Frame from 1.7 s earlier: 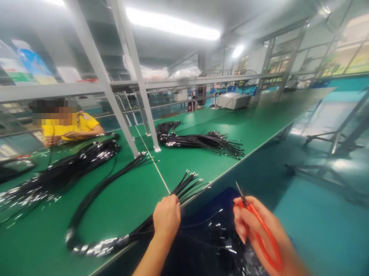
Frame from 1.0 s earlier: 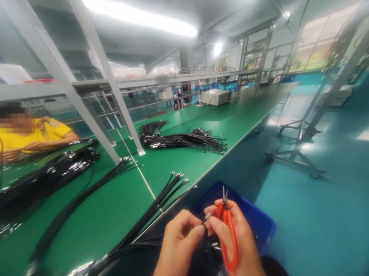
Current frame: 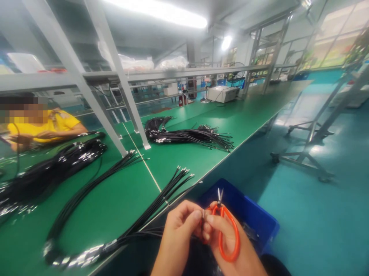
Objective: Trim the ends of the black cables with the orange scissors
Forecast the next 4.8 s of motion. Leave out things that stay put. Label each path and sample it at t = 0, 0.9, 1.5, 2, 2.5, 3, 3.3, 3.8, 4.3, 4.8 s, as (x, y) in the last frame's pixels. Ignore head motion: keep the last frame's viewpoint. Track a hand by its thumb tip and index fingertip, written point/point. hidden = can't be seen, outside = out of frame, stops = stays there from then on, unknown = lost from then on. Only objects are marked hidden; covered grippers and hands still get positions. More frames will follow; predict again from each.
orange-handled scissors: (224, 227) (220, 221) (222, 224) (214, 232) (208, 241) (208, 238) (213, 237) (212, 239) (221, 238) (226, 223)
black cable: (199, 218) (193, 214) (197, 217) (196, 217) (188, 213) (192, 212) (192, 212) (194, 213) (198, 212) (204, 217)
left hand: (204, 209)/(203, 218) (195, 216)/(199, 213) (199, 218)/(196, 224) (198, 218)/(199, 223) (190, 213)/(192, 215) (192, 214)/(196, 217) (192, 213)/(196, 215) (194, 213)/(198, 218) (197, 213)/(200, 215) (201, 216)/(203, 225)
right hand: (207, 214)/(212, 214) (207, 208)/(210, 208) (205, 207)/(212, 199) (204, 212)/(207, 206) (192, 246)/(195, 238) (190, 240)/(198, 236) (195, 240)/(203, 236) (193, 238)/(201, 235) (205, 243)/(211, 233) (207, 210)/(214, 203)

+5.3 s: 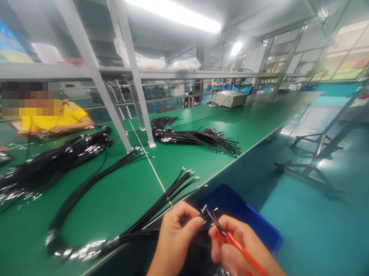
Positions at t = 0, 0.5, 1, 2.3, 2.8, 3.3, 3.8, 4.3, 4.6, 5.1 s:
orange-handled scissors: (232, 241) (226, 239) (245, 230) (235, 231) (231, 231) (229, 234) (228, 234) (229, 233) (228, 232) (226, 231)
black cable: (201, 217) (199, 219) (187, 228) hidden hidden hidden hidden hidden hidden hidden
black cable: hidden hidden hidden (211, 220) (209, 223) (205, 220) (206, 221) (205, 220) (203, 218) (198, 216)
left hand: (200, 218)/(199, 223) (202, 221)/(198, 225) (202, 224)/(201, 218) (212, 222)/(208, 225) (212, 222)/(208, 226) (205, 209)/(205, 219) (212, 216)/(208, 220) (210, 214)/(205, 220) (206, 216)/(210, 215) (190, 211)/(198, 207)
right hand: (216, 246)/(210, 236) (216, 240)/(205, 239) (232, 222)/(225, 217) (216, 212)/(224, 204) (215, 214)/(217, 209) (212, 216)/(215, 212) (212, 215)/(215, 213) (213, 216)/(215, 213) (212, 214)/(215, 213) (211, 214)/(213, 209)

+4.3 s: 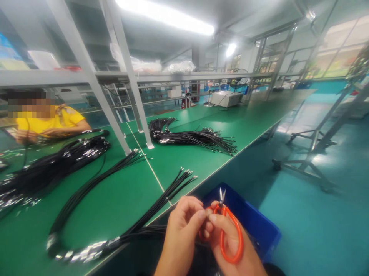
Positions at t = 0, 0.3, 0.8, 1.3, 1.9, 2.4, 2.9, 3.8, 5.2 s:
orange-handled scissors: (225, 228) (225, 226) (223, 226) (223, 225) (222, 226) (209, 223) (205, 239) (211, 235) (227, 227)
black cable: (203, 216) (201, 214) (196, 213) (199, 217) (196, 213) (196, 216) (188, 208) (191, 208) (199, 209)
left hand: (207, 210)/(203, 217) (204, 212)/(208, 211) (188, 209)/(195, 204) (198, 220)/(202, 217) (199, 215)/(196, 220) (197, 214)/(195, 220) (192, 208)/(190, 210) (193, 209)/(192, 210) (197, 210)/(199, 214)
right hand: (211, 212)/(212, 209) (209, 210)/(212, 209) (208, 210)/(210, 205) (209, 210)/(212, 208) (206, 208)/(211, 200) (206, 215)/(202, 211) (187, 240)/(192, 236) (188, 237)/(197, 235) (206, 218)/(215, 211)

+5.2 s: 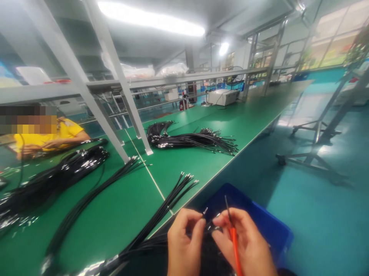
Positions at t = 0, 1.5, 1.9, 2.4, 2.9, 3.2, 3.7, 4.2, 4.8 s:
orange-handled scissors: (234, 236) hidden (228, 243) (233, 247) (231, 244) (234, 252) (234, 244) (238, 241) (267, 222)
black cable: (202, 216) (199, 220) (200, 219) (202, 219) (204, 222) (204, 222) (207, 224) (206, 221) (210, 244)
left hand: (200, 218)/(203, 222) (201, 219)/(205, 225) (201, 220)/(205, 228) (201, 220)/(204, 226) (203, 223)/(206, 231) (202, 224)/(204, 229) (204, 224)/(206, 234) (201, 222)/(204, 231) (230, 248)/(228, 244)

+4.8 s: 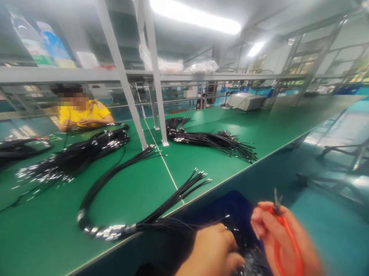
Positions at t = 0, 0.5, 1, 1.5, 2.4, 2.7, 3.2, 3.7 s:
orange-handled scissors: (283, 233) (269, 232) (274, 233) (258, 242) (245, 241) (248, 243) (245, 237) (244, 233)
black cable: hidden (166, 199) (231, 214) (226, 226) (222, 224) (220, 225) (218, 222) (215, 215)
left hand: (232, 249)/(231, 244) (168, 191)/(166, 192) (229, 214)/(236, 213) (227, 231)/(219, 233) (226, 219)/(221, 227) (224, 216)/(221, 226) (212, 216)/(218, 209) (216, 219)/(217, 227)
right hand: (257, 208)/(260, 206) (245, 210)/(247, 207) (250, 211)/(256, 207) (234, 219)/(241, 213) (229, 216)/(229, 217) (229, 221)/(230, 218) (228, 215)/(229, 213) (229, 207)/(229, 207)

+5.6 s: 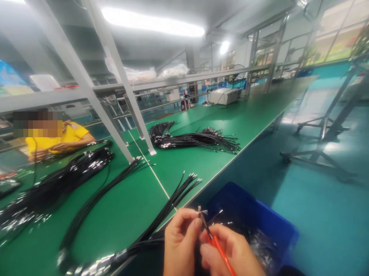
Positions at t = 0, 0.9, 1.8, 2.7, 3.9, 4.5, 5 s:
orange-handled scissors: hidden hidden (235, 237) (245, 230) (234, 242) (253, 220) (219, 240)
black cable: (198, 215) (200, 214) (207, 213) (215, 221) (209, 222) hidden hidden
left hand: (200, 217)/(200, 220) (198, 215)/(201, 218) (205, 217)/(208, 216) (211, 221)/(212, 229) (210, 224)/(206, 230) (171, 204)/(175, 205) (169, 201)/(168, 205)

